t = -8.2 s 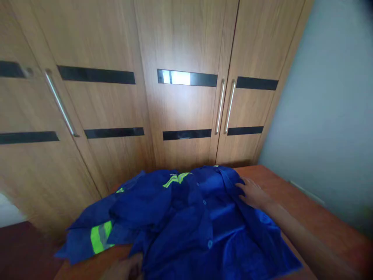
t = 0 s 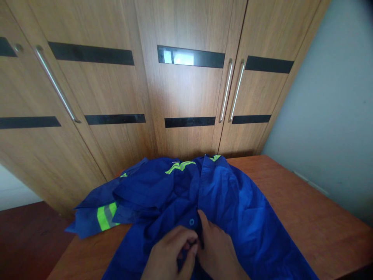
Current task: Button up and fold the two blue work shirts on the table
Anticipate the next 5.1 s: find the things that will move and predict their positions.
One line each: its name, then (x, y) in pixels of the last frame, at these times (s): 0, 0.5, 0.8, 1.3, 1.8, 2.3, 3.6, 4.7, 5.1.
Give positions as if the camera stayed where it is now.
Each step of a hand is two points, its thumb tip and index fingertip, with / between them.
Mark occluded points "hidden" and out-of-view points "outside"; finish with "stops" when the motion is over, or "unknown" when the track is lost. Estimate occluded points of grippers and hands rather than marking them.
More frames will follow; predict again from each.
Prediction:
right hand: (204, 239)/(200, 212) (219, 237)/(217, 222) (216, 235)/(215, 222) (220, 229)/(217, 216) (212, 213)/(206, 200) (216, 208)/(222, 217) (217, 222)/(209, 221) (210, 217)/(204, 213) (214, 214)/(210, 216)

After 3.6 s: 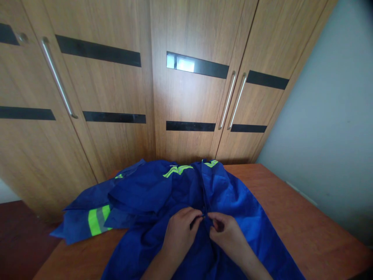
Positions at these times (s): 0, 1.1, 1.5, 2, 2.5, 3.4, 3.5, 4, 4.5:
left hand: (198, 218)/(204, 217) (198, 219)/(205, 220) (201, 221)/(207, 221) (201, 219)/(205, 222) (198, 223)/(201, 223) (200, 206)/(200, 201) (201, 205)/(201, 200) (205, 203)/(206, 199) (195, 185)/(195, 187)
right hand: (214, 229)/(206, 228) (208, 223)/(202, 219) (212, 220)/(207, 223) (207, 216)/(207, 222) (213, 220)/(210, 226) (213, 210)/(209, 207) (215, 210)/(209, 206) (218, 206)/(214, 205) (218, 208)/(212, 201)

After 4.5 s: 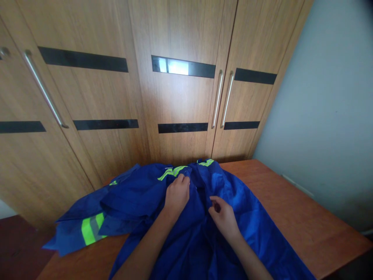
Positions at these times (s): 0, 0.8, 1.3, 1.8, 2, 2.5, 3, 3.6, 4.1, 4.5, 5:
blue work shirt with reflective stripes: (203, 222) (203, 220) (201, 217) (198, 216) (199, 215) (200, 215) (199, 215) (199, 214) (199, 214) (200, 214) (200, 217)
left hand: (189, 186)/(190, 188) (194, 192)/(195, 195) (193, 194)/(193, 197) (193, 192)/(194, 194) (194, 192)/(197, 194) (193, 192)/(198, 194) (195, 196)/(200, 197) (196, 193)/(197, 197) (197, 197)/(198, 196) (195, 198)/(198, 199) (196, 207)/(197, 205)
right hand: (213, 208)/(208, 201) (209, 194)/(204, 192) (205, 198)/(207, 198) (204, 190)/(200, 190) (203, 191)/(201, 189) (202, 192)/(200, 191) (201, 197)/(199, 194) (199, 199)/(196, 196) (202, 193)/(201, 197) (202, 193)/(201, 198) (202, 196)/(201, 199)

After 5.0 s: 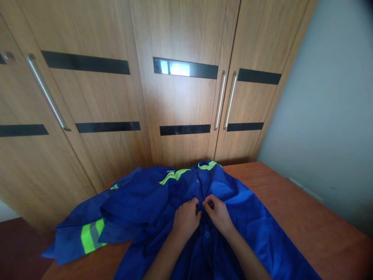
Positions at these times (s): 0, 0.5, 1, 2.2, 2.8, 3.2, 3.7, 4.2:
blue work shirt with reflective stripes: (204, 224) (204, 225) (204, 224) (203, 219) (203, 216) (202, 214) stops
left hand: (199, 213)/(200, 210) (198, 209)/(203, 207) (191, 198)/(197, 197) (193, 182)/(194, 183) (190, 181)/(190, 182) (193, 184)/(195, 184) (193, 186)/(197, 186) (195, 187)/(199, 188)
right hand: (205, 201)/(204, 205) (205, 207)/(202, 203) (205, 197)/(204, 196) (204, 189)/(203, 189) (207, 186)/(203, 184) (202, 188)/(199, 183) (202, 193)/(199, 186) (198, 197)/(196, 186)

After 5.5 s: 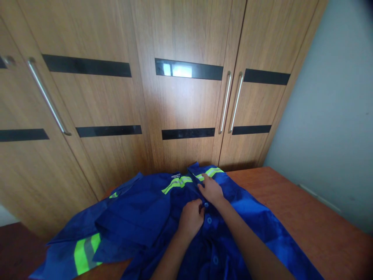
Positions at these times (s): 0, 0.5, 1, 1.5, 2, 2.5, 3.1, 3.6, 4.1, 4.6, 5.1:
left hand: (202, 210)/(204, 213) (204, 211)/(206, 214) (202, 186)/(199, 183) (196, 178)/(195, 179) (199, 178)/(200, 179) (195, 194)/(198, 194) (199, 195)/(202, 197) (198, 194)/(202, 196) (201, 194)/(204, 193) (203, 191)/(203, 193) (202, 197)/(204, 197)
right hand: (202, 184)/(201, 178) (221, 187)/(216, 186) (215, 194)/(212, 193) (217, 173)/(214, 176) (210, 175)/(209, 172) (203, 194)/(199, 188) (205, 194)/(204, 191) (205, 194)/(203, 191) (204, 193)/(203, 190) (207, 192)/(205, 191) (208, 191)/(206, 191)

